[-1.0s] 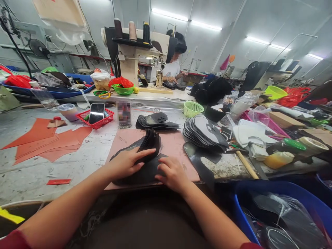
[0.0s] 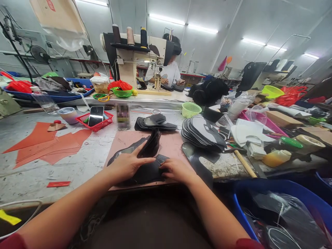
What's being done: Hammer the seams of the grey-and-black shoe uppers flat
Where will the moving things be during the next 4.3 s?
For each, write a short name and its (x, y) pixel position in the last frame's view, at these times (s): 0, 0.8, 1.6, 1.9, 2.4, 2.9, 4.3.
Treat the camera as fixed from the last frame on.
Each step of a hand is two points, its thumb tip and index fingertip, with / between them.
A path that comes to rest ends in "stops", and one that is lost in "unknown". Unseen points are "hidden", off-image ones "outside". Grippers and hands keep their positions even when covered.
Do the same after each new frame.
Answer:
left hand: (138, 163)/(151, 160) (138, 162)/(154, 158) (142, 161)/(152, 156) (144, 166)/(151, 161) (144, 169)/(151, 161) (146, 168)/(153, 160) (143, 160)/(150, 154)
right hand: (163, 175)/(159, 170) (164, 176)/(163, 172) (168, 174)/(164, 166) (168, 172)/(165, 170) (166, 160)/(162, 158) (166, 160)/(162, 160) (163, 166)/(164, 157)

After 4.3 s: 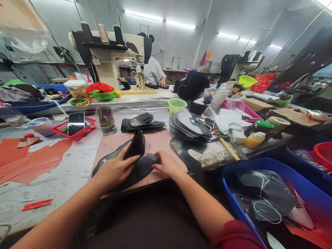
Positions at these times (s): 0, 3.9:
stack of black shoe uppers: (127, 156) (146, 114)
left hand: (130, 165)/(138, 157) (139, 115)/(137, 116)
right hand: (153, 166)/(153, 157) (146, 123)/(146, 113)

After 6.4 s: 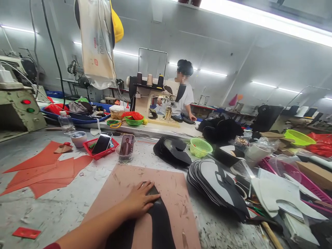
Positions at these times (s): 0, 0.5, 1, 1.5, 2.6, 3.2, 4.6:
single black shoe upper: (154, 206) (152, 200) (146, 205) (150, 205) (152, 205) (153, 205) (155, 200)
yellow glue bottle: hidden (184, 180) (147, 185) (155, 183) (151, 184) (148, 181) (159, 179)
left hand: (151, 202)/(158, 194) (129, 199)/(133, 195) (131, 215)/(133, 203) (131, 215)/(134, 206) (134, 214)/(136, 202) (133, 213)/(132, 202) (137, 215)/(142, 217)

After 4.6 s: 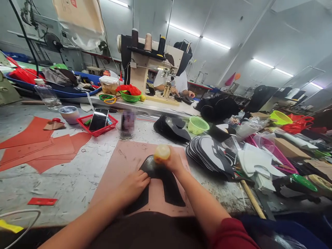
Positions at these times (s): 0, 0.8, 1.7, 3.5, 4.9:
yellow glue bottle: (162, 154) (169, 155) (153, 158) (317, 196) (325, 213)
left hand: (143, 183)/(148, 185) (162, 202)/(164, 181) (162, 204)/(164, 183) unknown
right hand: (155, 162)/(161, 151) (164, 165)/(167, 150) (150, 168)/(151, 151) (270, 186)/(269, 187) unknown

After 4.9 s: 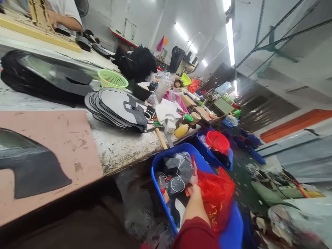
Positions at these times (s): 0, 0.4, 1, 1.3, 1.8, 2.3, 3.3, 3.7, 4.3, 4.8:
stack of white lining pieces: hidden (198, 180) (201, 159) (61, 173) outside (11, 209) (40, 237) (61, 205) (36, 218) (34, 217)

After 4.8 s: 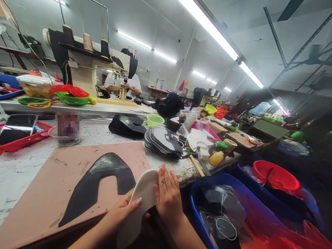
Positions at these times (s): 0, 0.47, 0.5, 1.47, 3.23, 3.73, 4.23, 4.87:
stack of white lining pieces: (144, 194) (143, 193) (143, 193) (140, 200) (208, 209) (218, 200) (228, 192) (153, 169)
single white lining piece: hidden hidden hidden hidden outside (248, 243) (252, 228) (201, 194)
left hand: (144, 197)/(145, 186) (143, 196)/(146, 188) (143, 196)/(146, 188) (133, 186)/(147, 187) (170, 206)/(174, 201) unknown
right hand: (157, 185)/(161, 169) (157, 185)/(160, 169) (157, 185)/(160, 169) (161, 204)/(155, 203) (226, 218)/(226, 221) unknown

